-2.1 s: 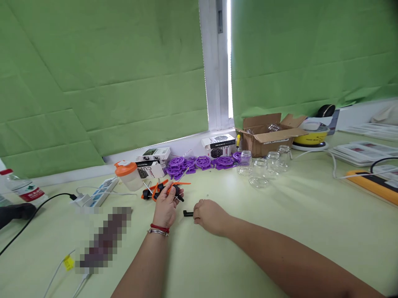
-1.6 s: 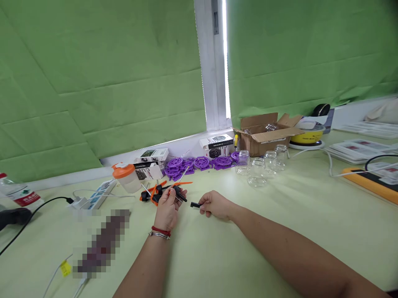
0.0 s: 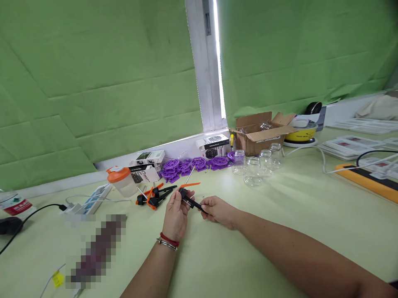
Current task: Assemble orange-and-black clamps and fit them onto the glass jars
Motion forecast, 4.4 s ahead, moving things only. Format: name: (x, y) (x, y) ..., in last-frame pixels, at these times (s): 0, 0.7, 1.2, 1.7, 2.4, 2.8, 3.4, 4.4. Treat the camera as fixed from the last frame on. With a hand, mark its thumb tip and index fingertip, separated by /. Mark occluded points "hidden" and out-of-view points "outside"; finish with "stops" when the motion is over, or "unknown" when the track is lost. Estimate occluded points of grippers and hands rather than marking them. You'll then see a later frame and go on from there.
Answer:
left hand: (180, 192)/(183, 190) (177, 193)/(180, 187) (179, 193)/(179, 188) (186, 195)/(180, 185) (209, 219)/(185, 184) (206, 215)/(189, 186) (208, 215)/(190, 187) (210, 216)/(188, 187)
right hand: (199, 207)/(199, 212) (197, 207)/(198, 212) (197, 206)/(198, 213) (197, 203)/(199, 214) (198, 200)/(202, 213) (197, 201)/(201, 211) (197, 203)/(200, 209) (213, 191)/(210, 188)

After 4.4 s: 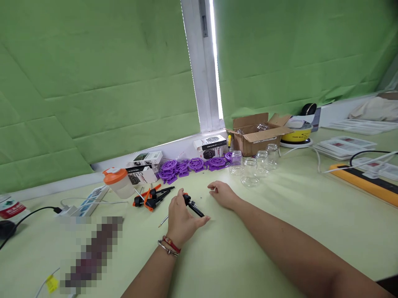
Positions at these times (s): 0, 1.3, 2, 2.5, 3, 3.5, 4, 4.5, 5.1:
left hand: (207, 217)/(185, 188) (207, 220)/(187, 192) (204, 219)/(187, 192) (204, 217)/(185, 193) (203, 219)/(187, 194) (203, 222)/(190, 196) stops
right hand: (211, 192)/(207, 189) (207, 201)/(206, 202) (197, 209)/(197, 208) (198, 207)/(192, 210) (196, 208)/(191, 211) (199, 208)/(194, 212) (198, 210)/(192, 208) (198, 208)/(196, 209) (198, 210)/(199, 213)

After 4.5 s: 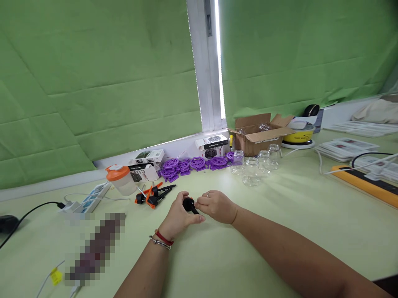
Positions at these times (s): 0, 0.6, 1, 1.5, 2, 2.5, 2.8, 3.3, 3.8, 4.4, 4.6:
orange-and-black clamp body with metal rod: (188, 204) (189, 204) (188, 204) (187, 203) (185, 202) (185, 202) (185, 202) (185, 201) (184, 200) (185, 195) (184, 194)
left hand: (203, 218)/(191, 194) (205, 220)/(192, 195) (203, 218)/(192, 195) (202, 216)/(191, 195) (199, 213)/(187, 194) (201, 215)/(188, 194) (200, 215)/(187, 194) (201, 216)/(187, 194) (201, 216)/(186, 193) (199, 213)/(184, 187) (198, 210)/(183, 185)
right hand: (200, 206)/(198, 207) (200, 208)/(201, 211) (200, 206)/(198, 208) (198, 208)/(197, 207) (201, 214)/(195, 207) (201, 216)/(195, 206) (201, 217)/(195, 206) (202, 215)/(195, 205) (201, 209)/(200, 211) (196, 210)/(199, 219) (197, 209)/(199, 216)

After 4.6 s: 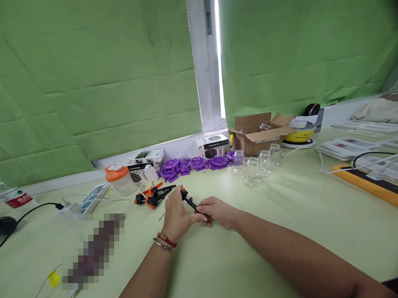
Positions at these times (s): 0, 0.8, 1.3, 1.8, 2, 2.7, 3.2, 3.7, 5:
black plastic clamp arm: (195, 208) (194, 205) (199, 198) (197, 193) (196, 192) (198, 192) (198, 192) (198, 192) (195, 193)
clear glass jar: (252, 172) (252, 172) (252, 172) (252, 172) (252, 172) (252, 172) (252, 172) (252, 172) (231, 182)
left hand: (198, 211)/(183, 186) (189, 199)/(180, 185) (189, 200)/(183, 191) (186, 199)/(184, 188) (187, 201)/(177, 187) (190, 207)/(177, 196) (187, 217)/(176, 203) (185, 207)/(173, 192) (184, 205)/(180, 195)
right hand: (197, 210)/(199, 217) (196, 209)/(199, 216) (204, 198)/(201, 197) (203, 194)/(199, 193) (202, 193)/(200, 185) (211, 199)/(216, 183) (227, 206)/(228, 190) (238, 189)/(239, 183) (241, 191)/(234, 172)

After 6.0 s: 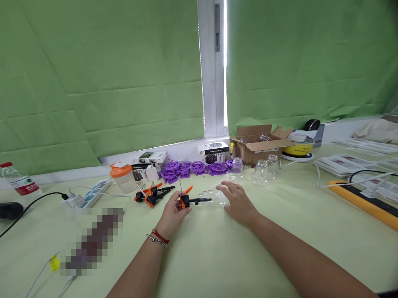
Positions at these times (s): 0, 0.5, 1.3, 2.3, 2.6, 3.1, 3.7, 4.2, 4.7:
orange-and-black clamp body with metal rod: (185, 199) (189, 202) (190, 203) (185, 207) stops
black plastic clamp arm: (203, 200) (207, 202) (207, 202) (204, 208) stops
clear glass jar: (214, 199) (212, 201) (211, 204) (211, 207) stops
left hand: (191, 208)/(186, 197) (196, 210)/(191, 198) (194, 204)/(186, 199) (195, 208)/(192, 206) stops
right hand: (232, 204)/(218, 189) (224, 208)/(213, 193) (224, 208)/(211, 194) (221, 224)/(214, 189) (223, 223)/(214, 192) (223, 225)/(216, 191) (220, 212)/(214, 200) (221, 203)/(212, 200) (223, 216)/(216, 193)

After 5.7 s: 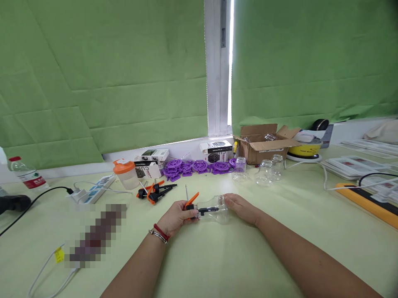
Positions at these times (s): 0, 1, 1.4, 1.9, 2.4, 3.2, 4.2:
right hand: (225, 198)/(222, 208) (225, 219)/(218, 193) (224, 205)/(218, 209) (224, 209)/(217, 193) (226, 220)/(218, 193) (223, 209)/(215, 200) (225, 223)/(217, 193)

